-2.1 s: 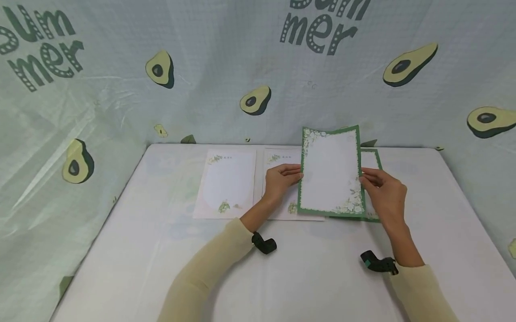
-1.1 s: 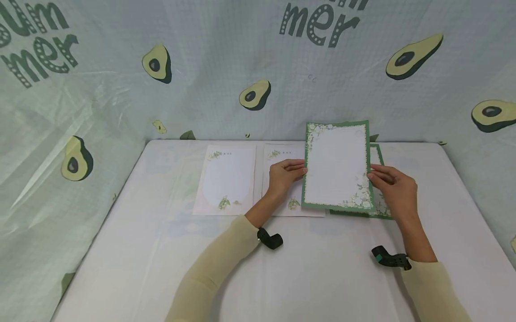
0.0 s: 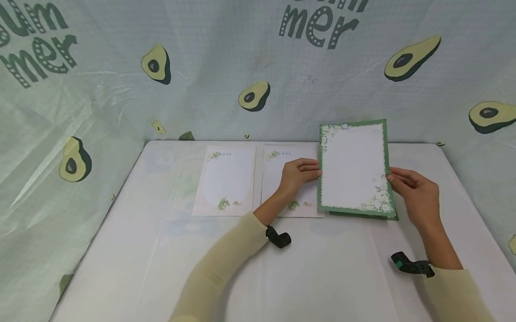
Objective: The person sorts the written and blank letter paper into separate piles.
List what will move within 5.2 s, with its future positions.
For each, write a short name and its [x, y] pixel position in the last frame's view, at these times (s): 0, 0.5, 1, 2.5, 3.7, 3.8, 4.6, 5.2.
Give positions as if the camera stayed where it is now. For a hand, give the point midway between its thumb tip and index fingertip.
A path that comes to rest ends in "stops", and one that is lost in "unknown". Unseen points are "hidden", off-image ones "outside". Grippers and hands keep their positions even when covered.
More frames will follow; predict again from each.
green-bordered floral letter paper: [354, 168] [358, 171] [363, 173] [359, 178] stops
left hand: [317, 167] [322, 169] [326, 171] [326, 174] [290, 167] [286, 168] [256, 176] [258, 179]
right hand: [386, 174] [391, 175] [393, 176] [387, 181] [373, 183] [369, 183] [326, 186] [318, 184]

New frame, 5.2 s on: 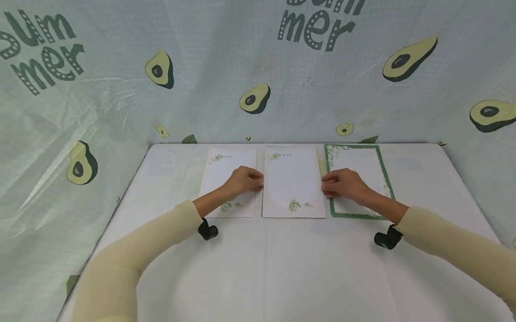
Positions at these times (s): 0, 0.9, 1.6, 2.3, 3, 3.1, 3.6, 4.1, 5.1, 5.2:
pale pink letter paper with writing: [293, 181] [294, 181] [292, 180] [292, 181] [292, 179] [292, 178] [292, 176] [292, 173] [288, 171] [288, 171]
left hand: [260, 180] [260, 180] [263, 180] [263, 178] [262, 177] [262, 176] [262, 173] [262, 171] [258, 169] [258, 169]
right hand: [319, 184] [318, 183] [315, 181] [314, 179] [315, 176] [315, 176] [316, 175] [316, 174] [312, 171] [312, 171]

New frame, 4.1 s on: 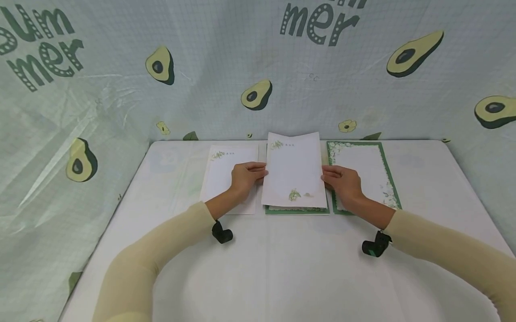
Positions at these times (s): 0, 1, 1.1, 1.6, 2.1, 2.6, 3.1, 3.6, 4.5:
pale pink letter paper with writing: [294, 171] [290, 169] [290, 168] [288, 168] [285, 167] [281, 166] [276, 167] [271, 168] [257, 171]
left hand: [264, 169] [259, 166] [260, 166] [257, 166] [254, 165] [251, 163] [246, 163] [241, 165] [226, 168]
right hand: [319, 171] [315, 168] [315, 168] [313, 168] [309, 168] [306, 166] [301, 167] [296, 169] [281, 172]

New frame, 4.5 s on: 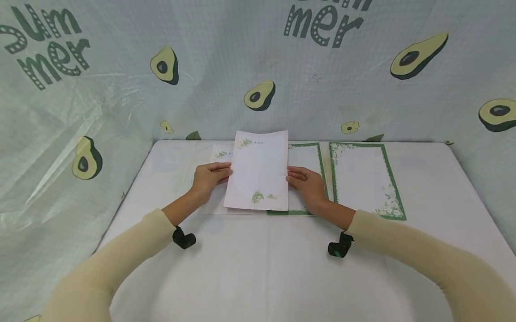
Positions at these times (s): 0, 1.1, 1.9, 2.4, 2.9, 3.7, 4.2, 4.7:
pale pink letter paper with writing: [259, 171] [243, 173] [237, 173] [232, 176] stops
left hand: [228, 168] [212, 170] [206, 169] [203, 171] [201, 173] [203, 175] stops
right hand: [284, 172] [266, 174] [262, 173] [255, 177] stops

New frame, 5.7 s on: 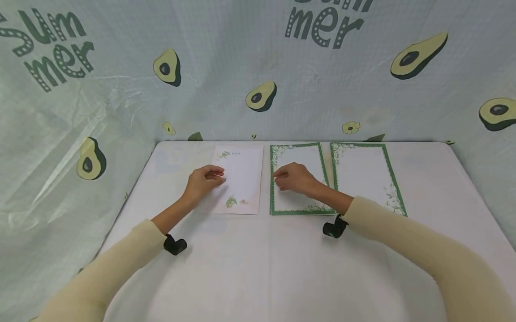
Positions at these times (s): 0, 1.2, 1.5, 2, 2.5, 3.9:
left hand: [221, 175] [268, 181] [266, 179] [268, 177] stops
right hand: [271, 179] [326, 177] [324, 177] stops

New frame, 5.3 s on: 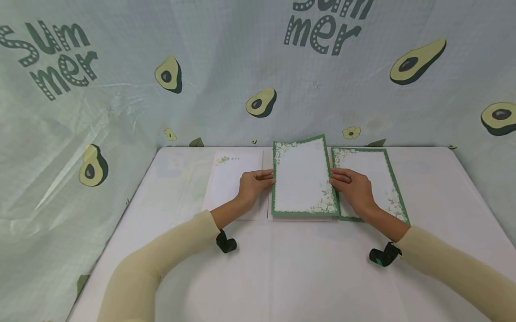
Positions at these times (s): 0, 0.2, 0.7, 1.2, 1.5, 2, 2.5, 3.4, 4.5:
green-bordered floral letter paper: [302, 177] [302, 176] [302, 175] [308, 174] [308, 174] [305, 174] [312, 173] [331, 173] [353, 177]
left hand: [272, 176] [271, 175] [271, 174] [276, 172] [275, 172] [273, 173] [279, 172] [297, 172] [317, 175]
right hand: [327, 174] [327, 173] [327, 173] [333, 171] [333, 171] [331, 171] [338, 171] [360, 173] [382, 178]

